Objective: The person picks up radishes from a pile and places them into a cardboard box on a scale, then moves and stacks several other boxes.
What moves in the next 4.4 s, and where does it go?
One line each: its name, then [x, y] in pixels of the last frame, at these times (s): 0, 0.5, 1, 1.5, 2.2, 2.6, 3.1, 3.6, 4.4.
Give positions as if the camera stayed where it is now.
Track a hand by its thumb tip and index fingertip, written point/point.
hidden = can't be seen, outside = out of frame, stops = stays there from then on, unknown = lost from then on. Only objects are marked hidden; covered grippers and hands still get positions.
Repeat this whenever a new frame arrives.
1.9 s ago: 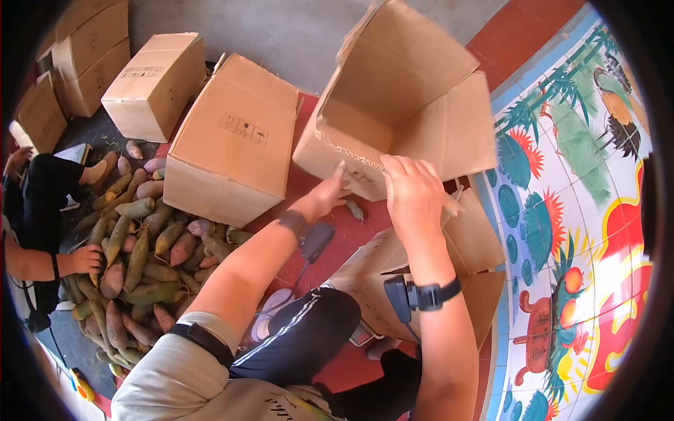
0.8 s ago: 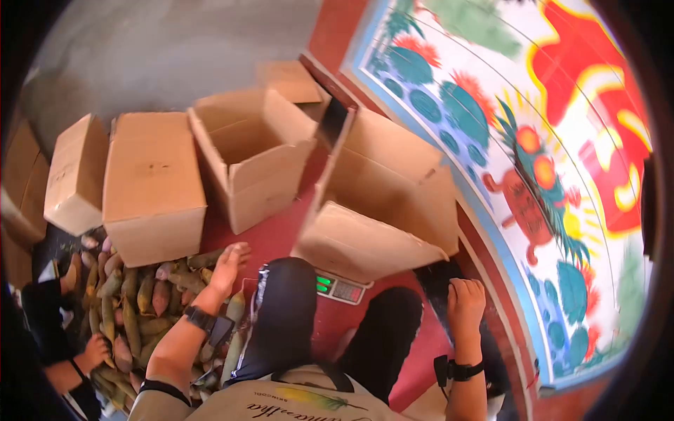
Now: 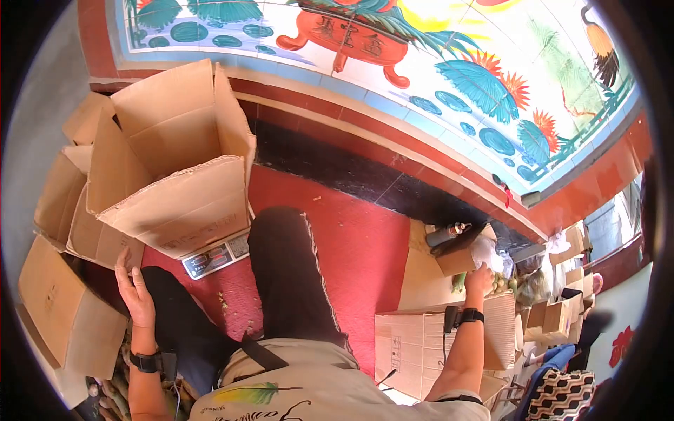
empty cardboard box marked 2: [437, 353] [438, 351] [428, 318] [394, 243] [389, 233] [391, 243] [385, 243] stops
left hand: [134, 268]/[126, 249] [138, 265]/[130, 248] [141, 269]/[130, 253] [144, 269]/[131, 252] stops
right hand: [468, 272]/[482, 264] [489, 289]/[500, 286] [461, 261]/[459, 262] [378, 248]/[380, 248] [387, 256]/[387, 250] stops

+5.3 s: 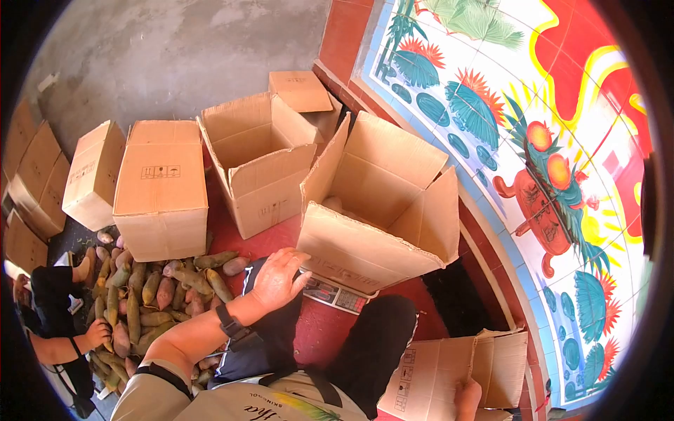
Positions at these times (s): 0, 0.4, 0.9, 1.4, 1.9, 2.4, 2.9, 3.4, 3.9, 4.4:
empty cardboard box marked 2: [455, 377] [455, 378] [453, 374] [455, 371] [455, 371] [455, 371] [454, 375] [454, 374] [455, 371] [459, 347]
right hand: [457, 383]/[461, 380] [463, 384]/[467, 386] [458, 379]/[462, 378] [451, 376]/[456, 375] [444, 380]/[449, 376] [444, 377]/[446, 382] [483, 408]/[504, 404] [479, 417]/[476, 415] [473, 416]/[463, 418] [485, 410]/[487, 397]

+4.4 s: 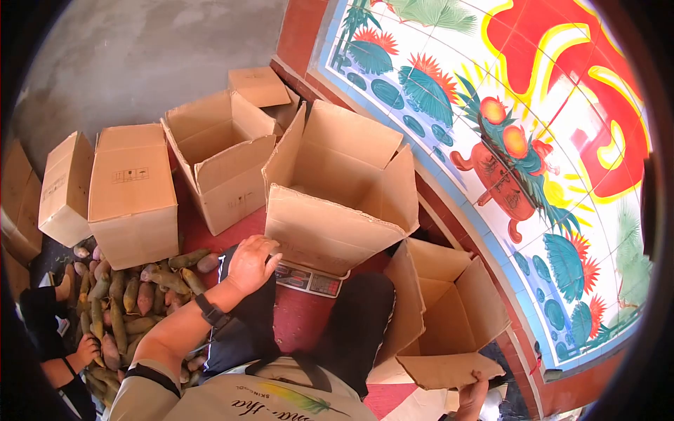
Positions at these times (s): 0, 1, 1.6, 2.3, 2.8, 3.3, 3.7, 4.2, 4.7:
empty cardboard box marked 2: [437, 316] [533, 220] [276, 56] [205, 103] [200, 109] stops
left hand: [279, 257]/[275, 246] [354, 299]/[360, 224] [160, 137]/[184, 124] [159, 169]/[170, 164] [149, 170]/[165, 171] [167, 172]/[163, 163] [185, 189]/[198, 191] [229, 180]/[241, 187] [251, 182]/[257, 181]
right hand: [475, 374]/[474, 362] [591, 357]/[589, 332] [307, 118]/[316, 79] [207, 220]/[194, 200] [323, 268]/[314, 250] [396, 289]/[393, 278] [423, 301]/[421, 292] [430, 310]/[429, 304] [424, 259]/[420, 253]

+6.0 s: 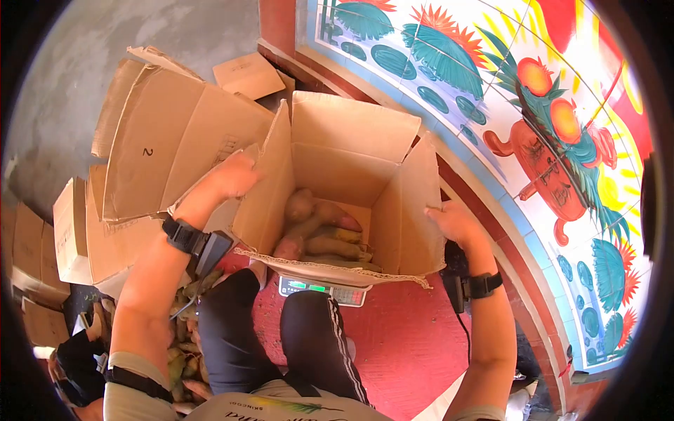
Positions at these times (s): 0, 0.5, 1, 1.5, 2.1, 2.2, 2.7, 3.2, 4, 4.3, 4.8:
cardboard box holding radishes: [339, 200] [347, 228] [444, 320] [460, 383] stops
left hand: [266, 175]/[258, 173] [257, 217]/[240, 222] [399, 276]/[390, 276] [430, 357]/[421, 356] [318, 274]/[321, 279] [304, 273]/[307, 279] [295, 273]/[298, 286] [291, 277]/[294, 289] [276, 279]/[283, 290] stops
right hand: [426, 212]/[433, 221] [443, 268]/[445, 268] [509, 374]/[503, 370] outside [510, 396]/[513, 396] [510, 384]/[514, 384] [466, 382]/[472, 382] [441, 369]/[449, 366] [419, 280]/[419, 281] [401, 323]/[404, 326] [402, 353]/[404, 355]

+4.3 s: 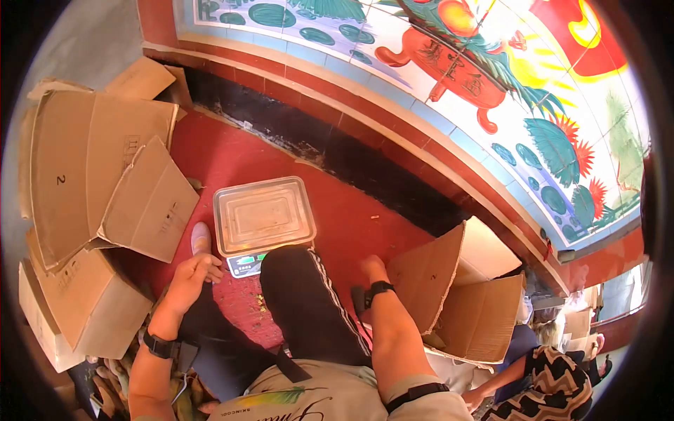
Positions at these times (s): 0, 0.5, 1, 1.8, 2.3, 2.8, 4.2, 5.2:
cardboard box holding radishes: [453, 293] [453, 294] [449, 295] [453, 299] [454, 300] [455, 301] [465, 347] hidden
right hand: [360, 259]/[365, 261] [375, 288]/[379, 289] [384, 294]/[386, 292] [398, 290]/[398, 290] [394, 288]/[397, 291] [381, 305]/[384, 302] [418, 360]/[417, 356] [396, 292]/[398, 281]

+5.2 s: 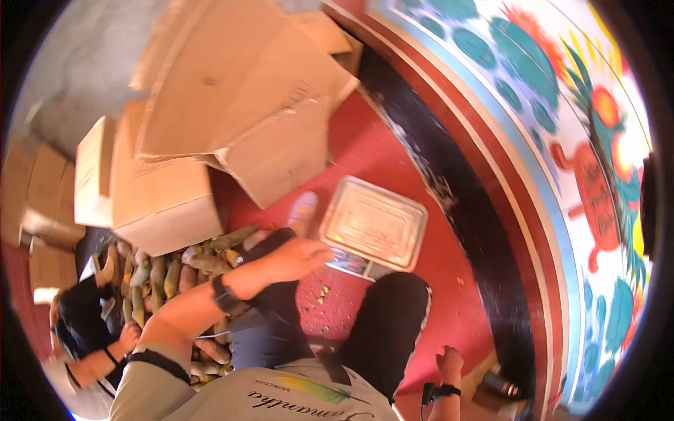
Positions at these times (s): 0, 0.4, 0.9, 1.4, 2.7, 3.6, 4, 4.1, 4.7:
empty cardboard box marked 2: [232, 79] [232, 79] [232, 79] [230, 72] [268, 37] [478, 107] [455, 177] [445, 182] [420, 188]
left hand: [329, 257]/[329, 260] [329, 248]/[328, 252] [256, 203]/[266, 206] [132, 141]/[143, 145] [103, 45]/[122, 33] outside [357, 147]/[372, 140] [351, 158]/[364, 153] [323, 175]/[329, 174]
right hand: [437, 357]/[444, 349] [448, 270]/[451, 261] [415, 265]/[418, 260] [419, 265]/[422, 262] [418, 263]/[420, 263] [573, 263]/[564, 232] [538, 285]/[519, 259] [527, 281]/[506, 257] [501, 269]/[479, 251]

